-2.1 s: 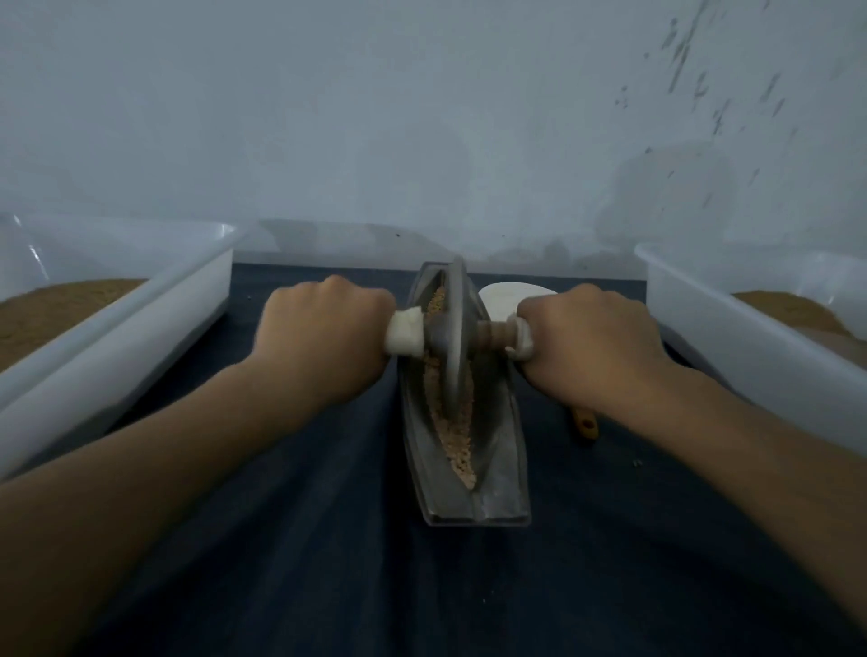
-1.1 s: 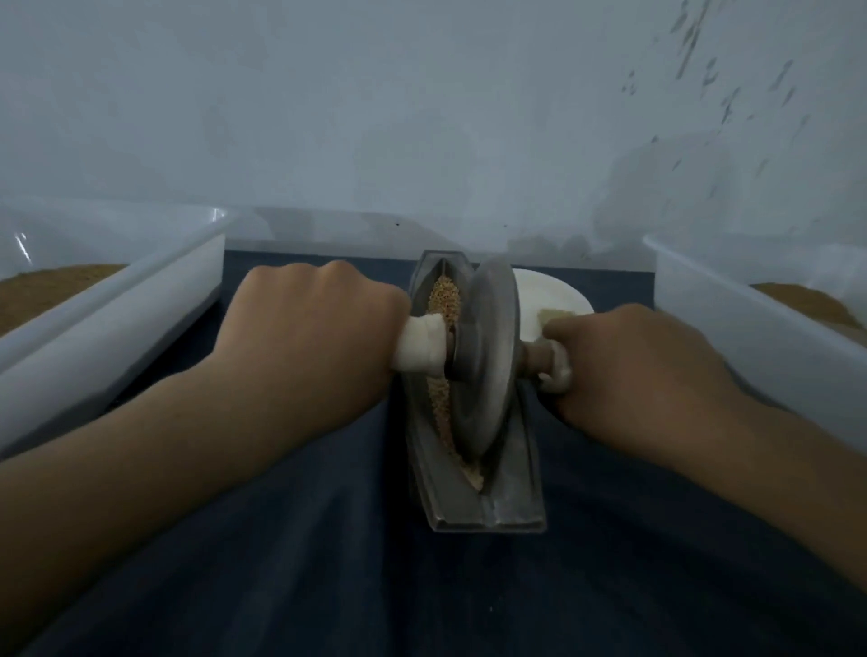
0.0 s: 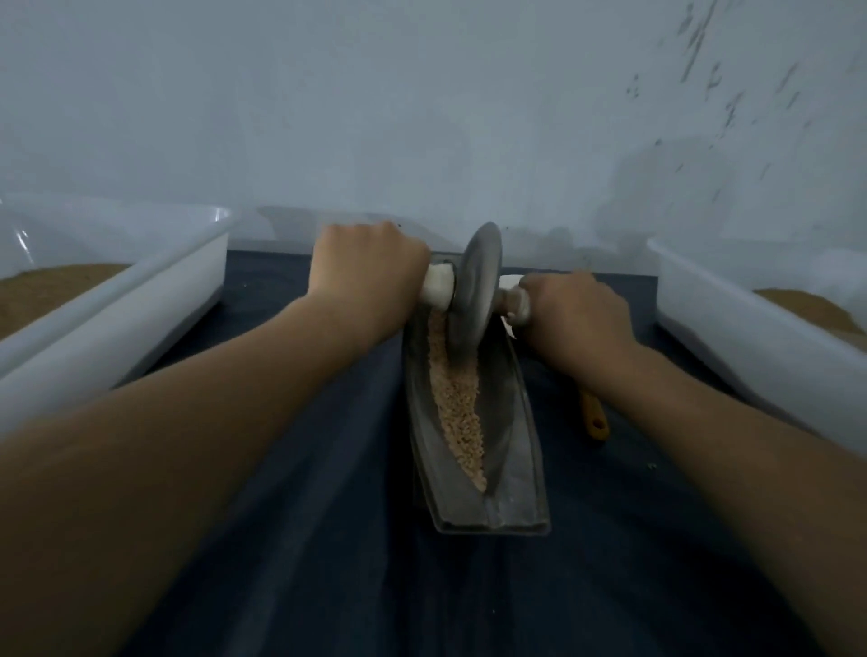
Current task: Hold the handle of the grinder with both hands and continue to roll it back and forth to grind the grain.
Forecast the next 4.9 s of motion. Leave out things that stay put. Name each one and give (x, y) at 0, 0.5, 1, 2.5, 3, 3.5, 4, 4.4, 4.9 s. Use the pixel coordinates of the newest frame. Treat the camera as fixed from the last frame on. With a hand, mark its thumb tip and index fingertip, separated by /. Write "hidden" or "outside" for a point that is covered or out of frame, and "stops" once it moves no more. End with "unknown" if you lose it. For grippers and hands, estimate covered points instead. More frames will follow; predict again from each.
metal grinding wheel with handles: (474, 291) (461, 326) (479, 359) (474, 363) (471, 298) (455, 309) (487, 362) (462, 291) (473, 339)
left hand: (389, 269)/(395, 267) (371, 317)/(371, 315) (353, 364)/(356, 345) (354, 368)/(339, 351) (393, 280)/(393, 274) (366, 307)/(364, 305) (330, 359)/(333, 340) (390, 278)/(386, 269) (358, 324)/(355, 317)
right hand: (516, 312)/(529, 316) (529, 328)/(550, 324) (560, 379)/(592, 373) (575, 375)/(597, 369) (526, 321)/(542, 319) (532, 310)/(536, 310) (567, 375)/(605, 380) (520, 306)/(530, 310) (539, 343)/(566, 347)

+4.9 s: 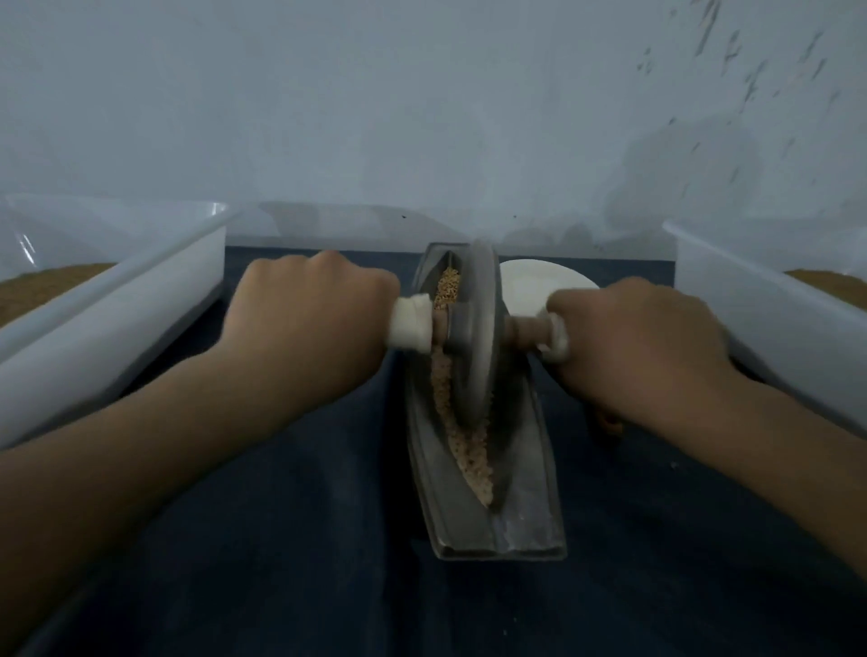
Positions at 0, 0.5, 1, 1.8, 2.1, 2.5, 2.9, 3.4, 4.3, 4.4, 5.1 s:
metal grinding wheel with handles: (478, 331) (477, 353) (462, 286) (461, 310) (479, 341) (464, 309) (461, 322) (478, 346) (472, 339) (457, 313) (463, 315)
left hand: (358, 318)/(353, 311) (340, 362)/(328, 342) (379, 288)/(370, 282) (372, 315)/(363, 311) (343, 344)/(341, 334) (375, 304)/(370, 300) (367, 325)/(358, 323) (354, 346)/(346, 334) (339, 343)/(336, 332) (358, 308)/(355, 306) (357, 317)/(355, 312)
right hand: (548, 333)/(577, 336) (586, 368)/(621, 362) (535, 300)/(549, 303) (542, 320)/(563, 325) (562, 354)/(597, 357) (548, 319)/(558, 321) (547, 326)/(574, 323) (564, 353)/(595, 356) (559, 348)/(587, 345) (536, 312)/(549, 312) (543, 325)/(560, 320)

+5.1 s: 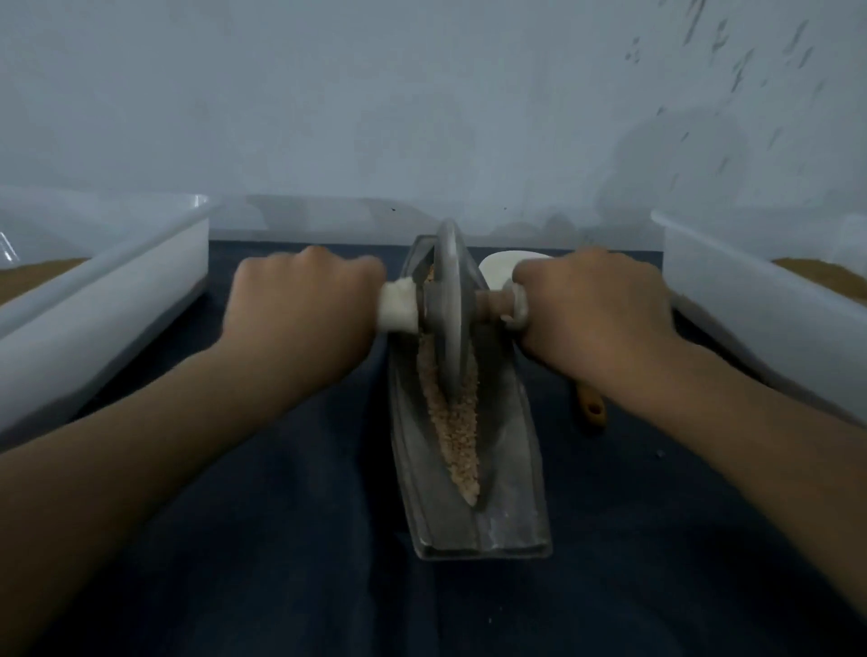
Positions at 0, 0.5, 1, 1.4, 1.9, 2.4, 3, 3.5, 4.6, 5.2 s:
metal grinding wheel with handles: (450, 306) (467, 341) (454, 278) (459, 337) (445, 320) (455, 277) (451, 312) (472, 343) (443, 292) (477, 341)
left hand: (344, 309)/(341, 304) (328, 340)/(322, 321) (367, 267)/(366, 263) (321, 341)/(316, 325) (342, 332)/(331, 323) (364, 266)/(363, 269) (337, 319)/(334, 310) (330, 330)/(322, 311) (352, 300)/(340, 301) (324, 332)/(322, 316)
right hand: (531, 315)/(547, 310) (558, 353)/(599, 350) (514, 288)/(532, 292) (557, 348)/(594, 349) (550, 327)/(568, 330) (516, 294)/(536, 297) (542, 322)/(565, 321) (570, 351)/(612, 353) (528, 296)/(549, 294) (569, 361)/(608, 357)

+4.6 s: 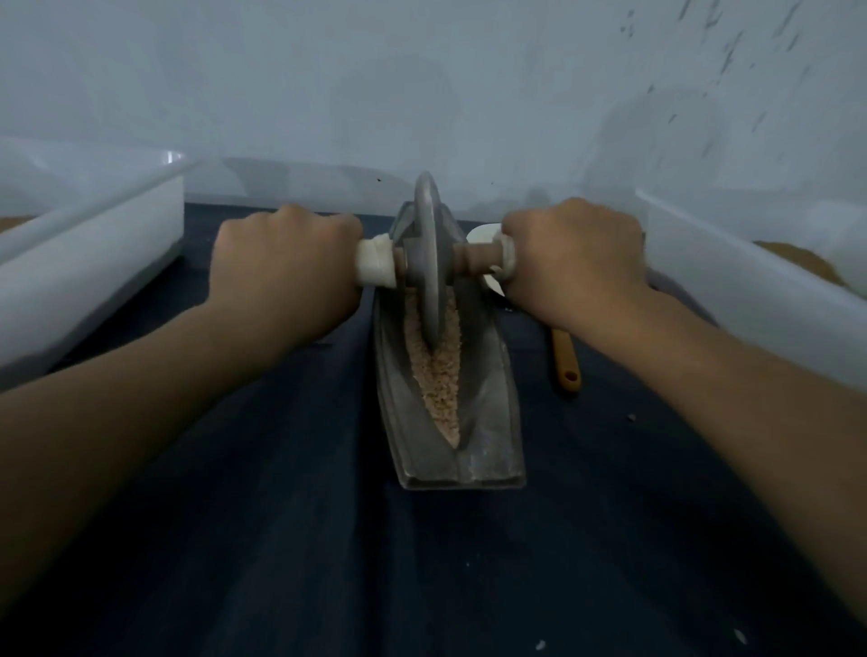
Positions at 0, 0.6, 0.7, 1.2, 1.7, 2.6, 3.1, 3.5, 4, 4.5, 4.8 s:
metal grinding wheel with handles: (429, 260) (463, 307) (453, 286) (440, 304) (424, 239) (436, 284) (436, 227) (438, 309) (435, 246) (433, 274) (429, 251)
left hand: (336, 266)/(325, 266) (308, 295)/(307, 277) (323, 263)/(326, 256) (318, 298)/(306, 282) (353, 250)/(341, 246) (355, 291)/(324, 285) (357, 227)/(348, 221) (328, 310)/(306, 295) (356, 240)/(347, 241) (339, 271)/(331, 273) (346, 252)/(336, 253)
right hand: (514, 268)/(535, 265) (551, 328)/(590, 325) (525, 293)/(557, 296) (552, 312)/(591, 316) (513, 245)/(513, 251) (523, 294)/(550, 305) (509, 252)/(519, 255) (557, 321)/(597, 325) (514, 260)/(526, 264) (518, 275)/(541, 280) (513, 265)/(531, 262)

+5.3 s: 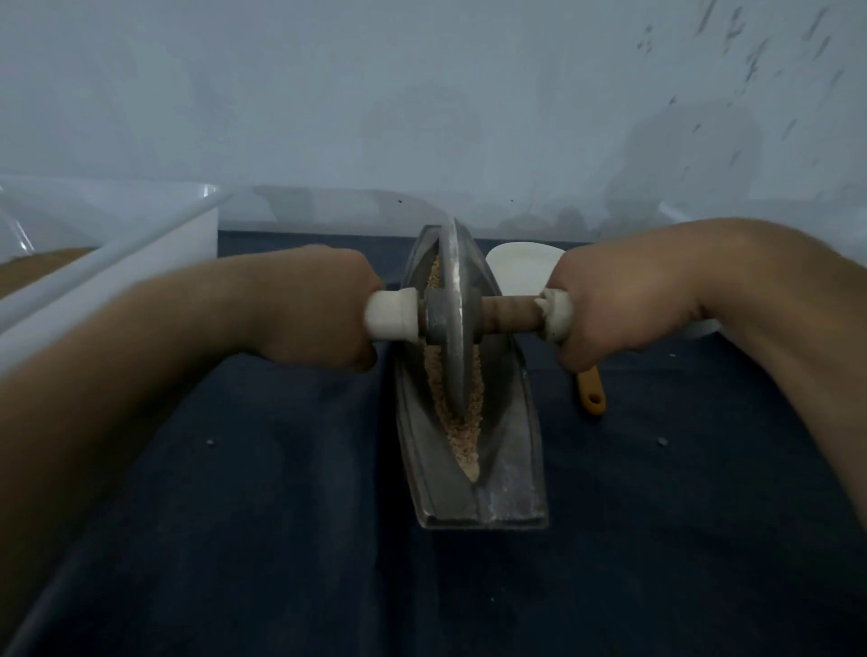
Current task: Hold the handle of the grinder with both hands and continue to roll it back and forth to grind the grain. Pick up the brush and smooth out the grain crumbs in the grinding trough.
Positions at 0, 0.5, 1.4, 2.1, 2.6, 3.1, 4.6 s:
metal grinding wheel with handles: (454, 314) (440, 268) (266, 187) (273, 185) (267, 184) (273, 186) (285, 186)
orange-handled brush: (589, 385) (589, 385) (579, 340) (471, 125) (477, 185) (487, 179) (475, 245)
left hand: (368, 357)/(352, 338) (397, 320)/(380, 314) (308, 255)/(296, 264) (314, 254)/(299, 267) (315, 252)/(296, 269) (317, 255)/(301, 274) (326, 256)/(304, 271)
right hand: (566, 361)/(586, 346) (524, 258)/(487, 198) (547, 327)/(565, 325) (444, 133)/(452, 163) (461, 183)/(462, 187) (489, 164)/(484, 177) (483, 204)/(489, 231)

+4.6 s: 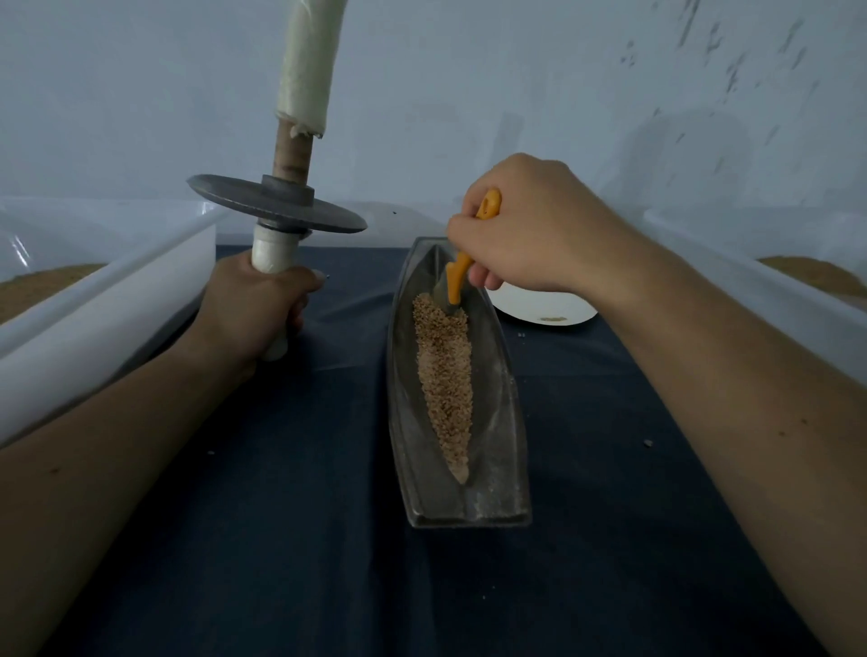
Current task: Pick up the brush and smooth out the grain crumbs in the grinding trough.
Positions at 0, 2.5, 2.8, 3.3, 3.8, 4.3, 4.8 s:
orange-handled brush: (462, 259) (464, 282) (463, 274) (450, 218) (457, 239) (455, 242) (449, 241)
right hand: (470, 218)/(477, 244) (420, 228)/(468, 291) (414, 242)/(448, 283) (443, 188)/(450, 222) (450, 220)/(446, 242) (457, 214)/(454, 244) (445, 214)/(447, 246)

